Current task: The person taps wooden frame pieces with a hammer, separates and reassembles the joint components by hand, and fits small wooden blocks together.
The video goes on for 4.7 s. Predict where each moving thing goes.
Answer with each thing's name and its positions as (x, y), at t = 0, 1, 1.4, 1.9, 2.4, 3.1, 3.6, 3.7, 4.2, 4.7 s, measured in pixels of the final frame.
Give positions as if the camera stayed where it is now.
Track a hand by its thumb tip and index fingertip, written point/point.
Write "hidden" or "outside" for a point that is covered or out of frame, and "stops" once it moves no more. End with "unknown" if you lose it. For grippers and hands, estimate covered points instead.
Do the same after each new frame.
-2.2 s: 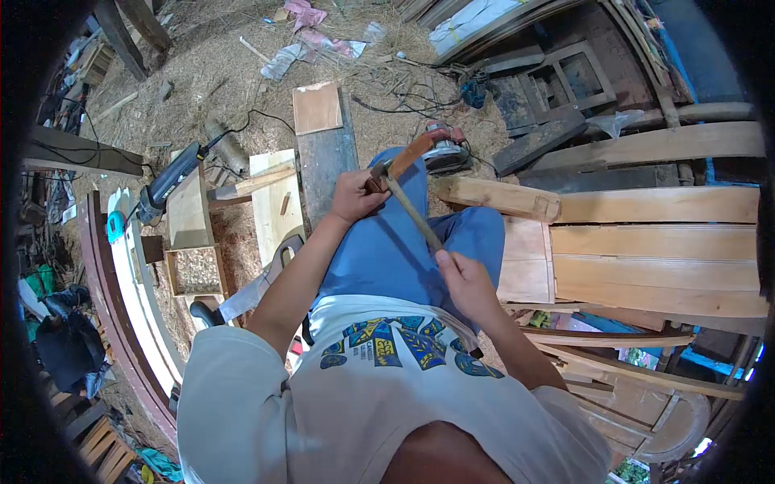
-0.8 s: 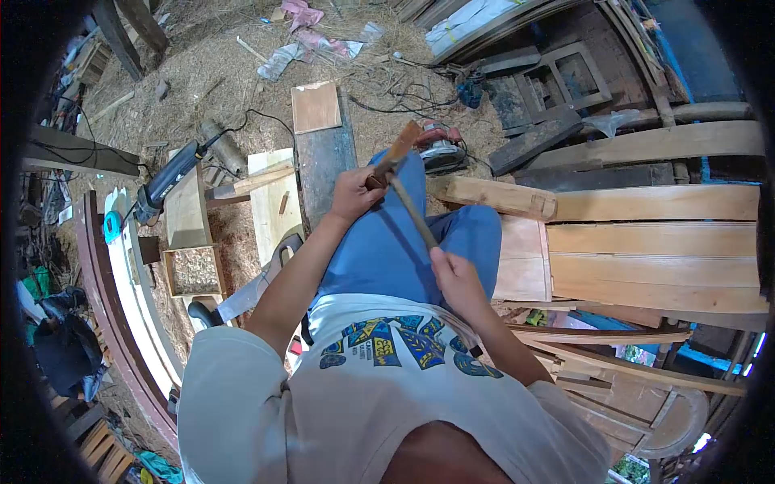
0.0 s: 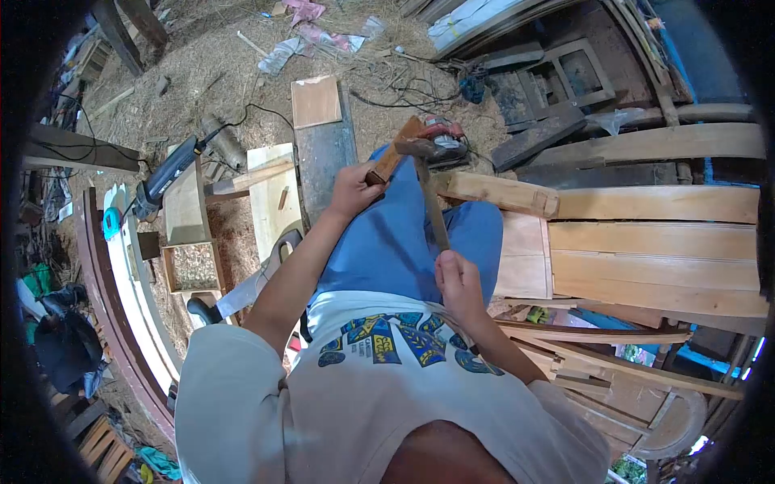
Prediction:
hammer with wooden handle: (430, 198) (412, 206) (437, 197) (415, 199) (416, 203) (436, 189) (423, 192) (418, 190) (361, 116) (353, 107)
L-shaped reddish-brown wooden frame piece: (385, 166) (387, 156) (385, 164) (385, 166) (388, 157) (371, 141) (371, 133) (346, 126) (317, 88) (316, 86)
left hand: (385, 185)/(379, 179) (387, 183)/(382, 175) (385, 187)/(380, 177) (384, 184)/(379, 177) (387, 183)/(379, 176) (380, 168)/(370, 161) (377, 157)/(365, 153) (357, 149)/(349, 143) (319, 108)/(317, 99) (317, 105)/(313, 91)
right hand: (438, 254)/(432, 270) (433, 252)/(430, 276) (439, 252)/(431, 267) (433, 252)/(428, 271) (437, 247)/(437, 274) (450, 240)/(444, 266) (440, 238)/(433, 254) (435, 234)/(429, 253) (378, 149)/(378, 173) (369, 136)/(368, 158)

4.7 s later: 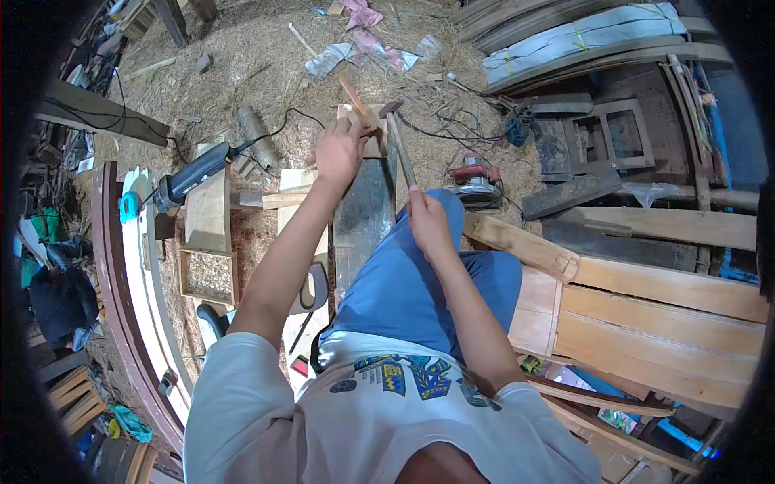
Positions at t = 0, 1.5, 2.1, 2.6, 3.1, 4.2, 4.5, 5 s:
hammer with wooden handle: (402, 151) (417, 152) (429, 160) (445, 166) (445, 168) (436, 154) (437, 154) (423, 151)
L-shaped reddish-brown wooden frame piece: (366, 117) (367, 120) (376, 128) (386, 142) (386, 146) (392, 149) stops
left hand: (364, 138)/(362, 122) (367, 136)/(364, 131) (371, 145)/(370, 139) (379, 157)/(382, 148) (376, 156)/(381, 147) (379, 157)/(386, 147) (380, 156)/(387, 147) (374, 126)/(377, 119)
right hand: (414, 188)/(407, 207) (421, 182)/(410, 206) (435, 186)/(420, 207) (443, 190)/(424, 208) (442, 191)/(424, 208) (431, 179)/(418, 201) (432, 180)/(417, 202) (423, 178)/(407, 200)

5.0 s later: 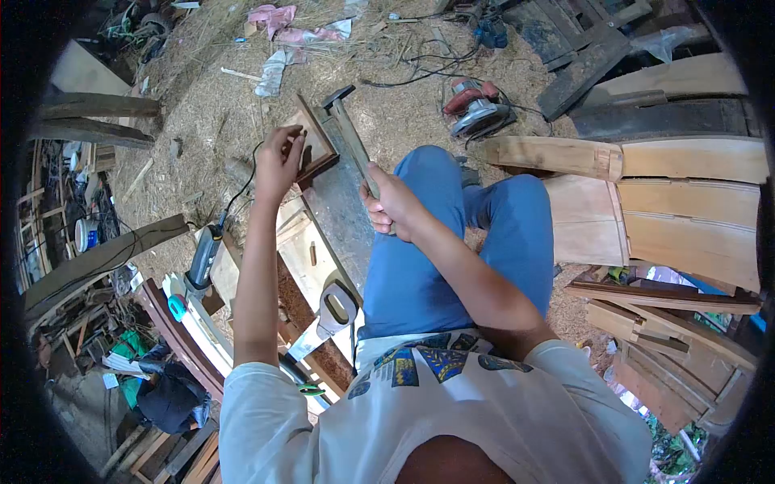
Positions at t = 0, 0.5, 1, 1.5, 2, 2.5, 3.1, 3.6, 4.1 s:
left hand: (300, 140)/(301, 131) (304, 132)/(303, 120) (304, 136)/(302, 128) (303, 187)/(297, 169) (297, 185)/(292, 174) stops

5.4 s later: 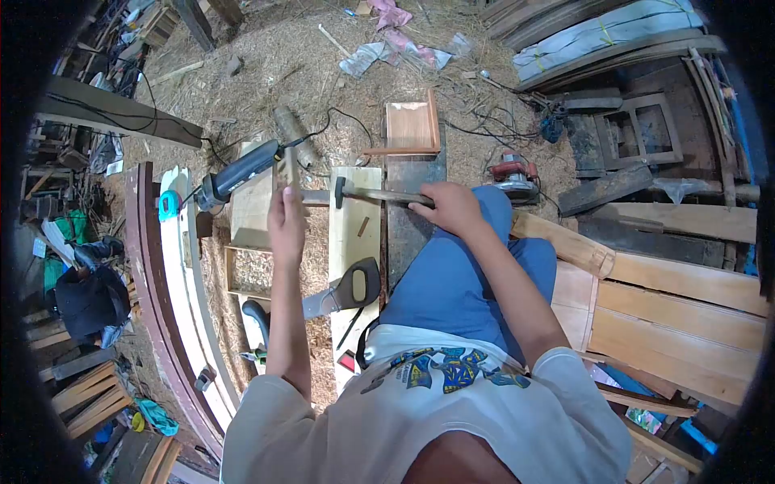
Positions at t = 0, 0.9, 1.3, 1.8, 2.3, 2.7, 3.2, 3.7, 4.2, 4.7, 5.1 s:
hammer with wooden handle: (381, 195) (414, 194) stops
L-shaped reddish-brown wooden frame piece: (434, 148) (454, 147) (507, 181) (552, 236) (553, 244) (560, 249) (564, 253) (562, 253) (541, 244) (484, 242) (499, 323)
short pale wooden board: (286, 175) (348, 129) (409, 125) (454, 141) (487, 155) (480, 159) (498, 161) (507, 163) (518, 167) (515, 172) (560, 232)
left hand: (289, 187)/(299, 193) (347, 130)/(355, 135) (410, 134)/(413, 136) (461, 157)/(458, 148) (485, 162)/(480, 153) (485, 176)/(487, 162) (500, 189)/(504, 158) (498, 221)/(505, 157) (512, 228)/(509, 175) (497, 245)/(507, 198) (531, 288)/(547, 251)
right hand: (413, 207)/(428, 200) (454, 144)/(458, 146) (506, 179)/(514, 186) (562, 224)/(564, 231) (560, 238)/(558, 245) (568, 242)/(564, 249) (574, 243)/(569, 252) (572, 244)/(566, 253) (550, 235)/(540, 245) (497, 233)/(487, 241) (563, 297)/(592, 279)

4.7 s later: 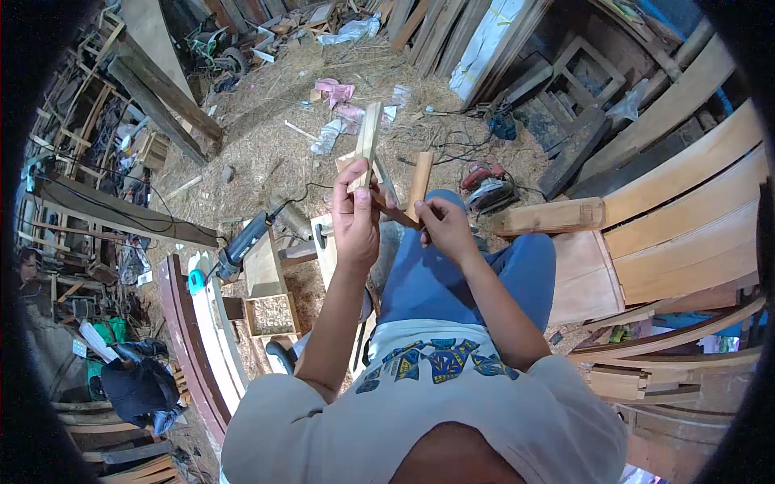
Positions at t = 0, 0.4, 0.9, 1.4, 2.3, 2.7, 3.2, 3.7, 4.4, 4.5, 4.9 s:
L-shaped reddish-brown wooden frame piece: (412, 218) (410, 254) (425, 264) (453, 254) (447, 241) (449, 241) (449, 243) (445, 243) (429, 240) (426, 239) (408, 246)
short pale wooden board: (366, 145) (437, 170) (447, 217) (492, 230) (493, 231) (494, 233) (494, 237) (488, 236) (474, 232) (468, 231) (442, 201)
left hand: (362, 189)/(367, 162) (418, 214)/(426, 185) (433, 233)/(429, 194) (455, 238)/(446, 215) (472, 256)/(464, 221) (475, 257)/(466, 222) (473, 257)/(467, 224) (469, 256)/(458, 225) (454, 249)/(444, 222) (449, 246)/(440, 219) (396, 208)/(391, 194)
right hand: (417, 206)/(418, 218) (455, 211)/(460, 180) (471, 225)/(470, 210) (493, 240)/(489, 220) (500, 250)/(501, 225) (502, 250)/(503, 227) (500, 253)/(500, 229) (499, 251)/(496, 229) (483, 252)/(479, 226) (480, 251)/(474, 224) (495, 219)/(499, 180)

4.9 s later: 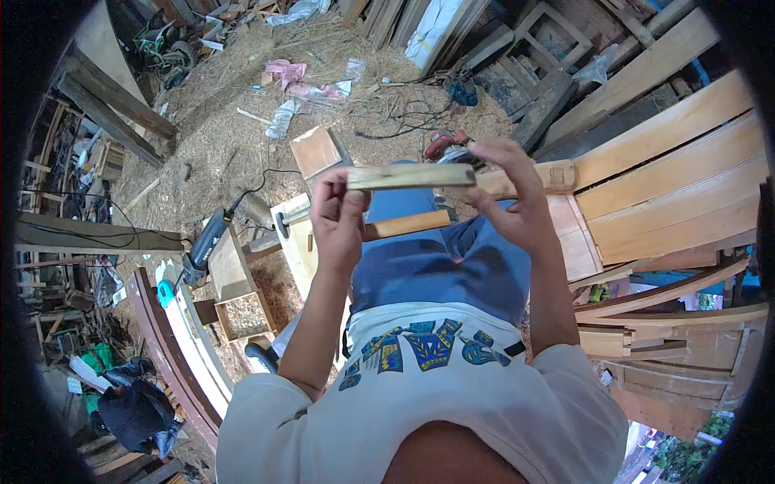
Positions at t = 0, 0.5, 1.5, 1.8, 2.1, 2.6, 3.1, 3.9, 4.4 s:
L-shaped reddish-brown wooden frame piece: (375, 230) (385, 241) (386, 250) (393, 246) (425, 201) (418, 218) (429, 234) (421, 210) (422, 214)
short pale wooden board: (409, 177) (361, 146) (475, 194) (470, 191) (476, 168) (492, 151) (472, 184) (478, 192) (482, 196)
left hand: (357, 189)/(351, 174) (307, 177)/(326, 175) (333, 174)/(352, 175) (346, 175)/(355, 172) (417, 197)/(413, 170) (422, 196)/(411, 169) (434, 199)/(426, 173) (444, 211)/(434, 179) (454, 216)/(442, 181)
right hand: (471, 193)/(473, 149) (448, 187)/(450, 152) (453, 205)/(453, 188) (443, 200)/(447, 192) (444, 173)/(447, 171) (480, 171)/(480, 137) (470, 209)/(471, 172) (476, 215)/(476, 181) (479, 220)/(480, 186)

